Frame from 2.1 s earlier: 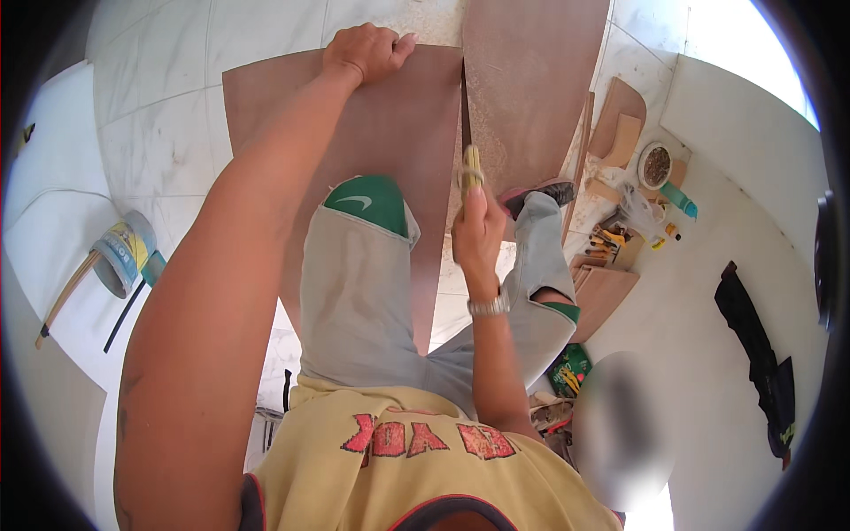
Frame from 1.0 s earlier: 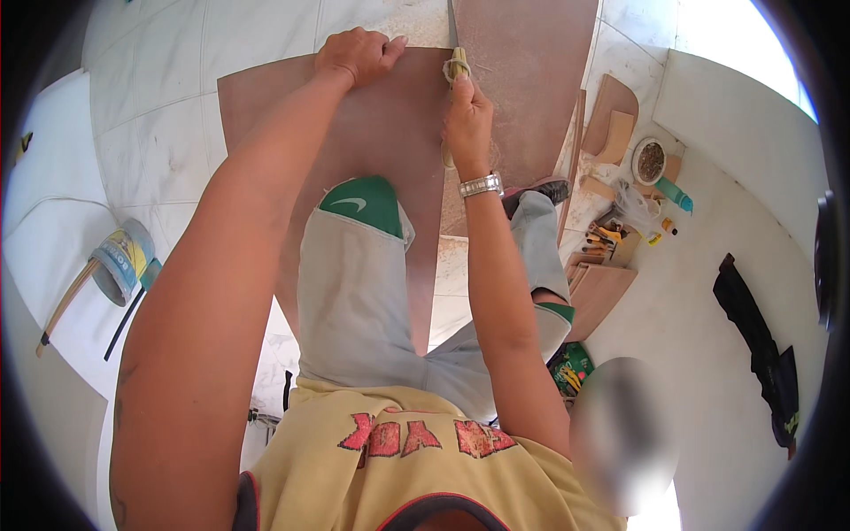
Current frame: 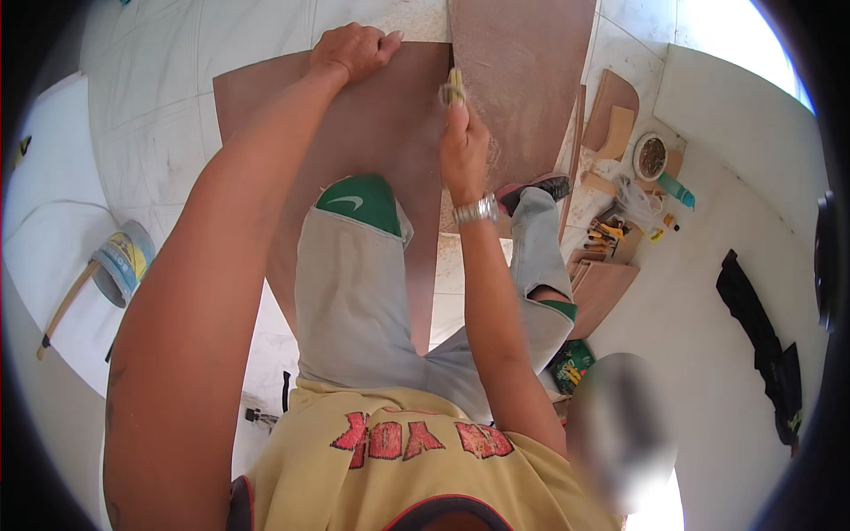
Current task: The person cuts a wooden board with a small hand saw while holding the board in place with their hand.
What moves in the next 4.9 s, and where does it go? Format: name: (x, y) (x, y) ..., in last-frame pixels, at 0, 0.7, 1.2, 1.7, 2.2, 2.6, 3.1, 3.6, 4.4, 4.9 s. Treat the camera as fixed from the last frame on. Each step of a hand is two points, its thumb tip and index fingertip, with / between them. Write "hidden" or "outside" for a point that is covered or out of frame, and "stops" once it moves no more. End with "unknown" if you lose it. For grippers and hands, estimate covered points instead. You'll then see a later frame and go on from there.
small hand saw with yellow handle: (454, 80) (459, 181) (457, 203) (454, 133) (448, 174) (452, 138) (455, 201) (457, 209) (449, 181) (459, 212)
right hand: (458, 117)/(455, 105) (464, 195)/(446, 186) (463, 207)/(443, 203) (458, 159)/(447, 145) (458, 186)/(437, 194) (460, 159)/(446, 161) (453, 212)/(448, 191) (457, 214)/(453, 191) (451, 199)/(446, 179) (463, 220)/(443, 216)

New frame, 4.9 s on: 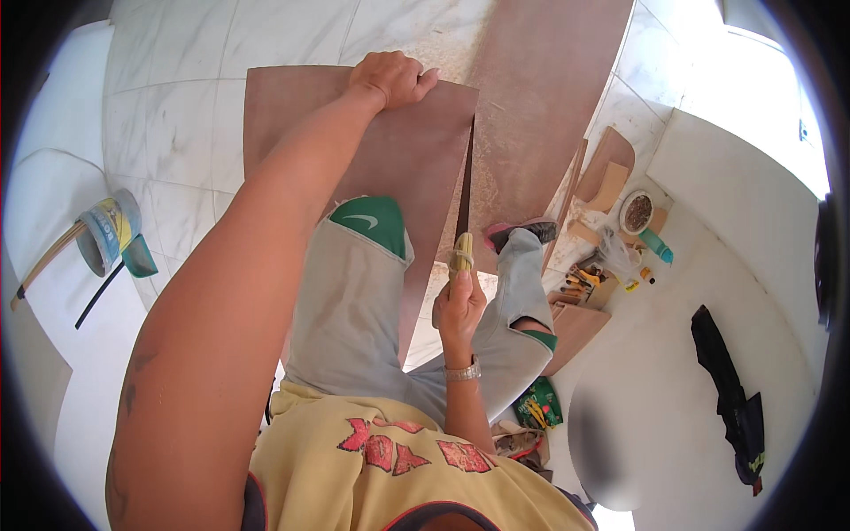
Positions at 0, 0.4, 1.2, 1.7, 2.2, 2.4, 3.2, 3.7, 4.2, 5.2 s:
small hand saw with yellow handle: (464, 242) (461, 209) (478, 136) (471, 150) (477, 98) (476, 143) (495, 106) (498, 105) (478, 140) (454, 238)
right hand: (466, 250)/(447, 243) (464, 224)/(447, 216) (479, 172)/(459, 179) (471, 178)/(456, 171) (482, 118)/(470, 109) (474, 173)/(472, 154) (487, 143)/(480, 134) (492, 136)/(475, 136) (480, 171)/(462, 173) (458, 243)/(456, 221)

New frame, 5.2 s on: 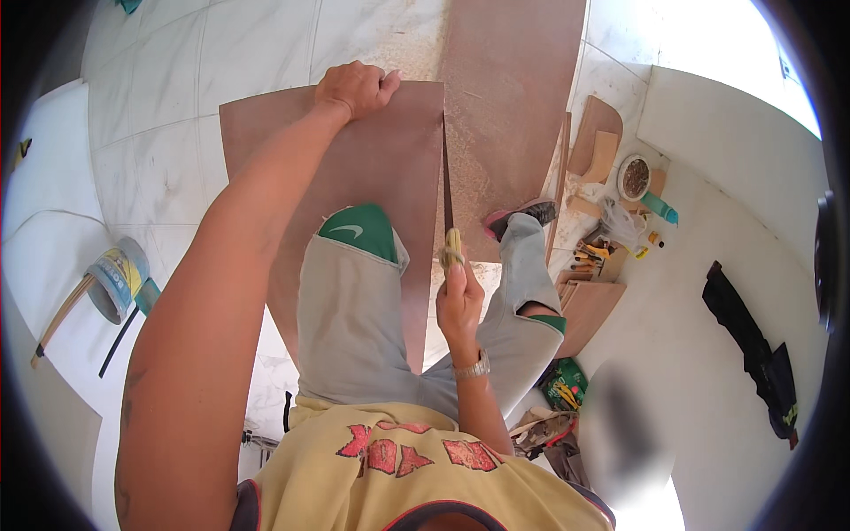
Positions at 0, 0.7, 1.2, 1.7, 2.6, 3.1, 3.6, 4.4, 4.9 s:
small hand saw with yellow handle: (452, 238) (470, 106) (456, 163) (455, 227) (451, 243) (460, 141) (461, 160) (467, 99) (459, 103)
left hand: (398, 76)/(373, 93) (415, 72)/(390, 86) (408, 73)/(383, 91) (402, 76)/(376, 93) (399, 73)/(376, 91) (411, 73)/(385, 90) (409, 74)/(384, 93) (415, 70)/(388, 88) (406, 66)/(383, 80)
right hand: (456, 242)/(452, 220) (470, 145)/(455, 153) (463, 185)/(452, 189) (456, 237)/(452, 216) (451, 250)/(452, 229) (464, 172)/(457, 153) (464, 189)/(459, 171) (464, 140)/(463, 127) (457, 127)/(463, 111)

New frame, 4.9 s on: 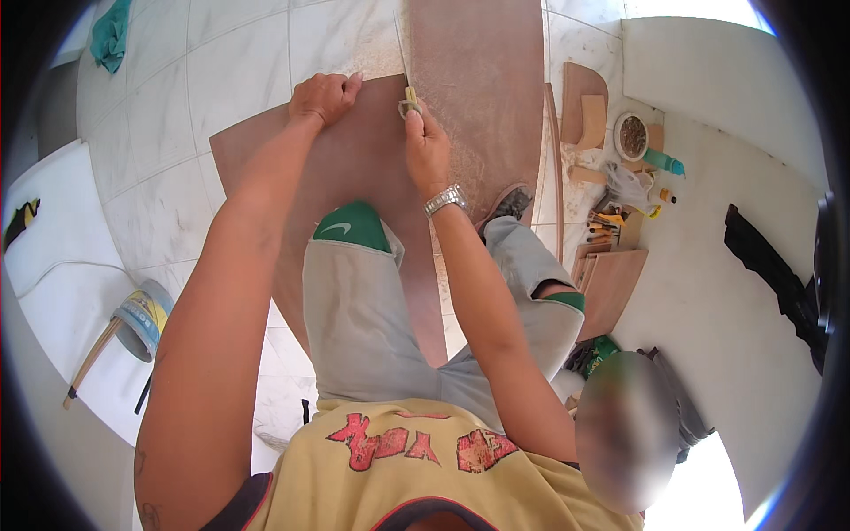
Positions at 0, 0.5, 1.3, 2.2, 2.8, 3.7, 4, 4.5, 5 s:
small hand saw with yellow handle: (410, 96) (389, 95) (436, 185) (440, 195) (437, 191) (415, 95) (427, 177) (423, 144) (423, 112)
left hand: (358, 75)/(343, 93) (334, 77)/(317, 95) (373, 89)/(359, 88) (374, 89)/(363, 98) (371, 89)/(359, 99) (381, 90)/(372, 88) (376, 90)/(364, 98) stops
right hand: (412, 118)/(418, 103) (386, 116)/(397, 100) (443, 211)/(431, 206) (446, 212)/(431, 210) (441, 204)/(428, 206) (426, 109)/(413, 128) (437, 207)/(429, 193) (436, 170)/(426, 181) (433, 141)/(423, 159)

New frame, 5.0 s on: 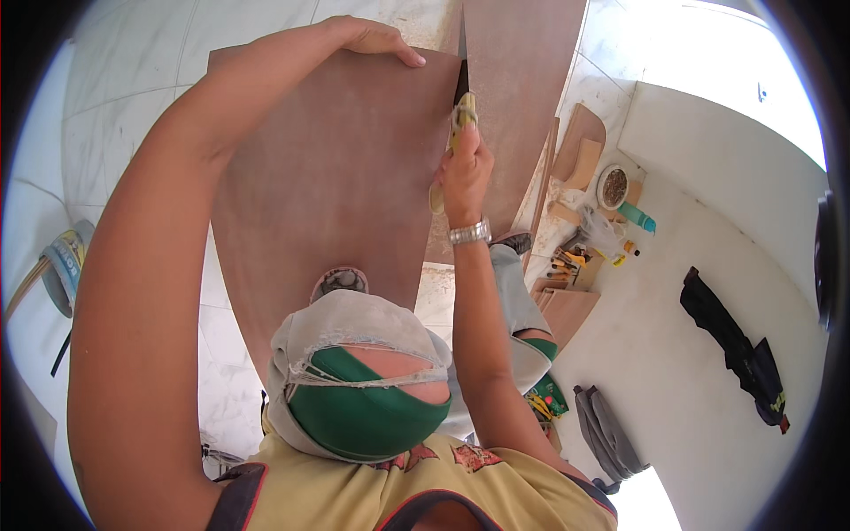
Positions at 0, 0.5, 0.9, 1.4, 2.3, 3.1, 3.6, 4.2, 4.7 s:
small hand saw with yellow handle: (466, 104) (453, 213) (451, 231) (454, 207) (473, 90) (450, 255) (453, 237) (438, 165) (449, 196)
left hand: (423, 64)/(397, 75) (417, 63)/(394, 68) (413, 64)/(387, 70) (422, 62)/(396, 70) (424, 62)/(396, 69) (414, 67)/(385, 75) (417, 63)/(391, 72) (409, 65)/(373, 60) (410, 70)/(382, 69)
right hand: (467, 137)/(446, 153) (456, 229)/(444, 213) (457, 237)/(439, 223) (462, 222)/(444, 211) (468, 119)/(445, 120) (451, 277)/(449, 251) (456, 252)/(449, 229) (439, 201)/(440, 178) (455, 225)/(435, 214)

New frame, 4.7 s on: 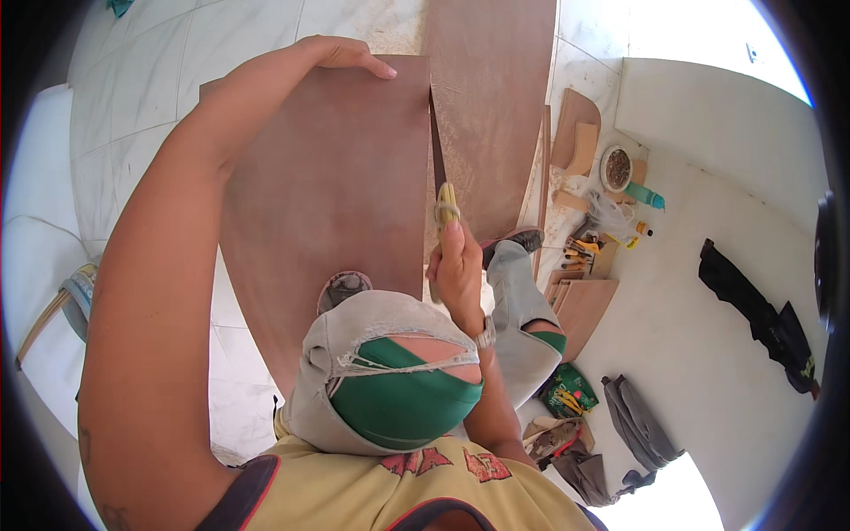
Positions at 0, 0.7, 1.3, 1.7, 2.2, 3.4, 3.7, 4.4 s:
small hand saw with yellow handle: (446, 192) (455, 86) (455, 108) (452, 90) (448, 148) (454, 151) (448, 165) (454, 100)
left hand: (397, 77)/(372, 80) (417, 79)/(396, 85) (413, 79)/(390, 86) (410, 75)/(391, 83) (403, 74)/(387, 82) (411, 77)/(390, 84) (402, 76)/(382, 84) (409, 77)/(391, 85)
right hand: (454, 220)/(435, 213) (465, 110)/(445, 132) (463, 135)/(442, 152) (460, 111)/(445, 134) (459, 176)/(439, 185) (470, 180)/(446, 192) (460, 186)/(438, 190) (461, 129)/(440, 147)

